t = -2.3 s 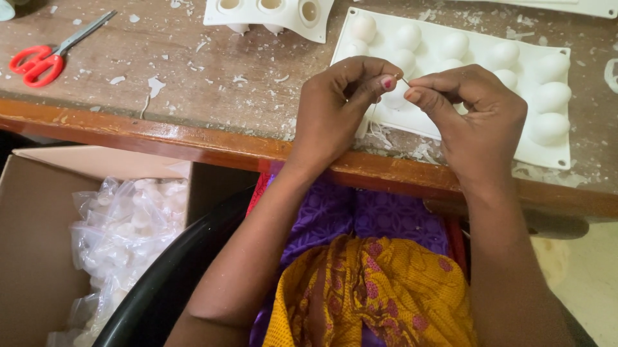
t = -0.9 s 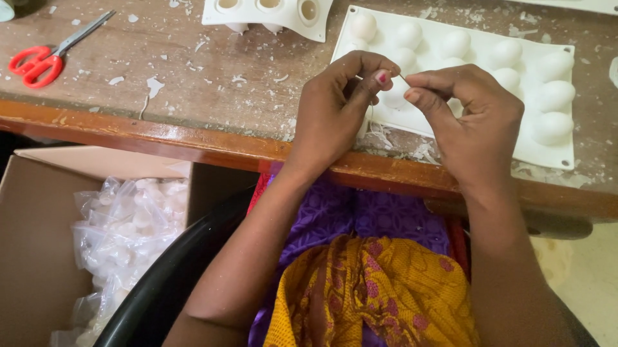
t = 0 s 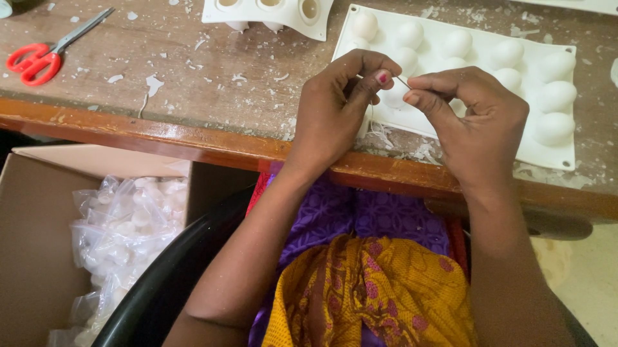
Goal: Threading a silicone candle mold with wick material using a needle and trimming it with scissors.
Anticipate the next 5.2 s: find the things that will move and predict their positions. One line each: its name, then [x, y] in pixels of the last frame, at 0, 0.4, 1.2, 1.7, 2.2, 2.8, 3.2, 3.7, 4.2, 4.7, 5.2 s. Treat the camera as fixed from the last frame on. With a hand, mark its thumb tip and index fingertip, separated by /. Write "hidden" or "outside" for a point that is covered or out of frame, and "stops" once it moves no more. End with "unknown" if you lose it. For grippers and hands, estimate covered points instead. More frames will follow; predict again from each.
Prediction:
white silicone dome mold: [457, 83] [457, 83] [457, 83] [457, 83] [457, 83] [457, 83] [457, 83] [457, 83] [457, 83] [468, 84] [463, 60]
long metal needle: [411, 91] [411, 91] [411, 90] [409, 91] [402, 92] [421, 75] [484, 55] [484, 57] [441, 64] [417, 92] [425, 85]
white wick strand: [394, 77] [393, 75] [393, 74] [394, 77] [380, 81] [391, 71] [417, 78] [422, 96] [404, 116] [399, 125] [401, 144]
left hand: [390, 76]/[394, 70] [386, 75]/[393, 70] [386, 77]/[395, 68] [390, 76]/[394, 69] [377, 63]/[383, 67] [376, 64]/[383, 64] [395, 79]/[396, 79] [405, 97]/[402, 97] [366, 63]/[338, 42] [415, 51]/[399, 46] [397, 56]/[385, 26]
right hand: [411, 93]/[416, 88] [409, 96]/[416, 89] [409, 91]/[418, 84] [408, 95]/[414, 89] [401, 94]/[407, 91] [424, 74]/[425, 74] [445, 69]/[454, 54] [451, 79]/[467, 54] [412, 109]/[420, 78] [401, 118]/[403, 91] [412, 128]/[407, 100]

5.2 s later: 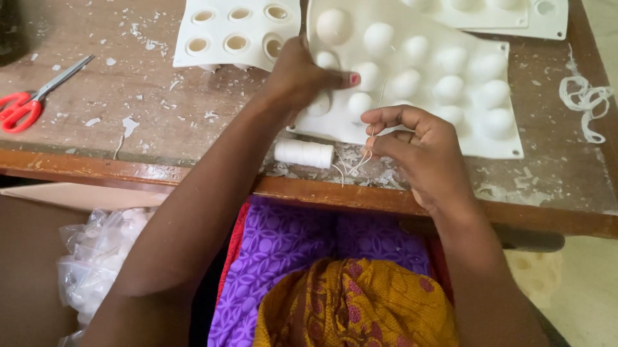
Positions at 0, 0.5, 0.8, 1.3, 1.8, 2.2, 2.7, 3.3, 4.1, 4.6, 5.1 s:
white silicone dome mold: [406, 83] [400, 72] [399, 76] [401, 81] [404, 85] [409, 86] [420, 86] [424, 114] [425, 122] [421, 118] [421, 101]
long metal needle: [380, 104] [368, 110] [365, 112] [367, 108] [369, 107] [371, 108] [378, 104] [387, 128] [394, 90] [398, 68] [480, 58]
white wick strand: [365, 157] [367, 165] [365, 166] [369, 162] [370, 154] [360, 146] [355, 140] [405, 73] [397, 74] [392, 74] [355, 89]
left hand: [357, 79]/[346, 53] [350, 63]/[338, 36] [350, 62]/[341, 35] [356, 70]/[352, 35] [362, 77]/[362, 39] [371, 88]/[377, 48] [371, 103]/[381, 41] [385, 105]/[387, 86] [382, 104]/[379, 108] [372, 96]/[374, 87] [376, 93]/[376, 52]
right hand: [373, 143]/[366, 117] [368, 148]/[362, 126] [369, 150]/[362, 127] [373, 145]/[365, 126] [382, 127]/[386, 115] [382, 111]/[396, 93] [390, 104]/[415, 94] [461, 36]/[463, 41] [396, 85]/[404, 85] [396, 48]/[392, 63] outside

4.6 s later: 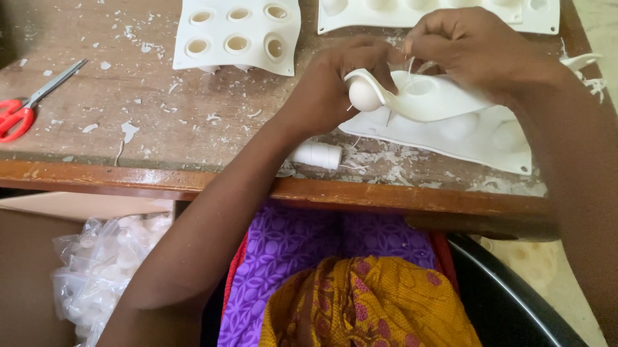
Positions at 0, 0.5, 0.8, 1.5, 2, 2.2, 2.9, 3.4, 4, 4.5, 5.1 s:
white silicone dome mold: [437, 114] [435, 96] [425, 90] [420, 94] [421, 94] [425, 95] [453, 132] [446, 142] [448, 95] [441, 96] [441, 96]
long metal needle: [410, 64] [495, 50] [548, 42] hidden hidden hidden hidden hidden [534, 59] [458, 85] hidden
white thread spool: [317, 154] [317, 154] [317, 154] [317, 154] [317, 154] [317, 154] hidden hidden [367, 143] [360, 146] [262, 122]
white wick strand: [409, 69] [366, 86] hidden hidden hidden hidden [406, 77] [406, 77] hidden hidden [310, 120]
left hand: [385, 93]/[388, 83] [389, 89]/[388, 47] [363, 49]/outside [375, 87]/[364, 87] [375, 92]/[362, 94] [374, 93]/[362, 95] [363, 146]/[366, 128] [354, 162]/[359, 138] [366, 137]/[363, 127] [375, 176]/[356, 120] [262, 142]/[260, 110]
right hand: [409, 42]/[403, 59] outside outside [385, 52]/[404, 49] [386, 84]/[411, 40] [394, 75]/[416, 33] [418, 167]/[424, 139] [412, 183]/[417, 165] [469, 65]/[495, 35] [433, 96]/[418, 97] [401, 139]/[404, 126]

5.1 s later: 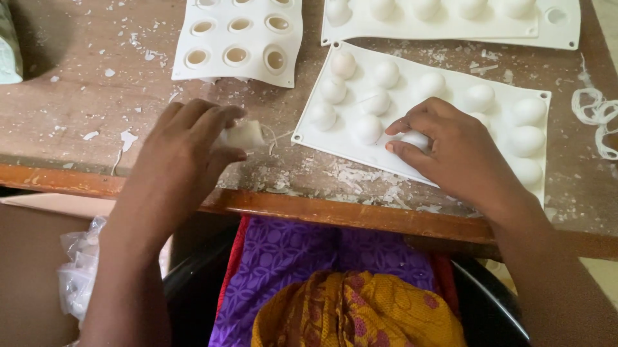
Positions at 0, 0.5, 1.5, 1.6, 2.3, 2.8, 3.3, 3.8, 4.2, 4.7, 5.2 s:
red-handled scissors: [30, 110] [30, 110] [30, 110] [30, 110] [53, 123] [201, 108] [360, 91] [419, 81] [441, 108] [406, 112] [399, 103]
white thread spool: [238, 136] [248, 172] [223, 170] stops
white wick strand: [282, 137] [279, 149] [279, 149] [279, 149] [279, 149] [279, 149] [311, 131] [337, 118] [354, 108] [357, 104] [359, 97]
left hand: [245, 153]/[243, 121] [239, 170]/[246, 136] [57, 131]/[31, 122] [64, 131]/[44, 128] [57, 123]/[53, 130] [187, 106]/[181, 89] [350, 79]/[346, 71] [340, 66]/[335, 64] [352, 109]/[343, 106] [351, 98]/[343, 101] [353, 99]/[346, 101]
right hand: [389, 152]/[394, 138] [389, 147]/[396, 142] [338, 181]/[341, 175] [339, 183]/[343, 178] [386, 109]/[392, 117] [350, 155]/[351, 149] [379, 113]/[383, 92] [425, 113]/[445, 94] [453, 155]/[484, 104] [421, 149]/[450, 113] [417, 135]/[440, 102]

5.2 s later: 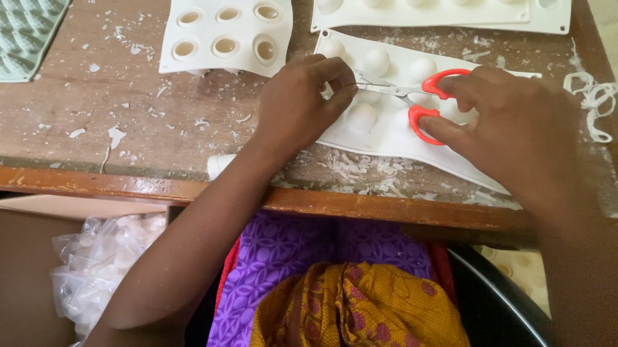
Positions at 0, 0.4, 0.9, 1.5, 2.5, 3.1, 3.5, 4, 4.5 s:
long metal needle: hidden hidden hidden hidden hidden [393, 113] [392, 101] [394, 121] [382, 122]
red-handled scissors: [401, 92] [399, 92] [446, 100] [344, 137] [276, 118] stops
white wick strand: [359, 86] [359, 86] [343, 66] [296, 2] [384, 94] [383, 91] [372, 105] [364, 101] [364, 107]
left hand: [351, 88]/[345, 90] [352, 86]/[345, 89] [339, 70]/[333, 72] [287, 15]/[290, 20] [376, 98]/[372, 97] [373, 98]/[375, 96] [364, 110]/[364, 108] [353, 112]/[355, 105] [353, 113]/[359, 105]
right hand: [418, 125]/[441, 90] [418, 124]/[436, 92] [467, 133]/[493, 105] [364, 156]/[376, 138] [382, 181]/[382, 168] [413, 107]/[410, 93] [399, 112]/[403, 109] [394, 122]/[396, 114] [385, 127]/[389, 120]

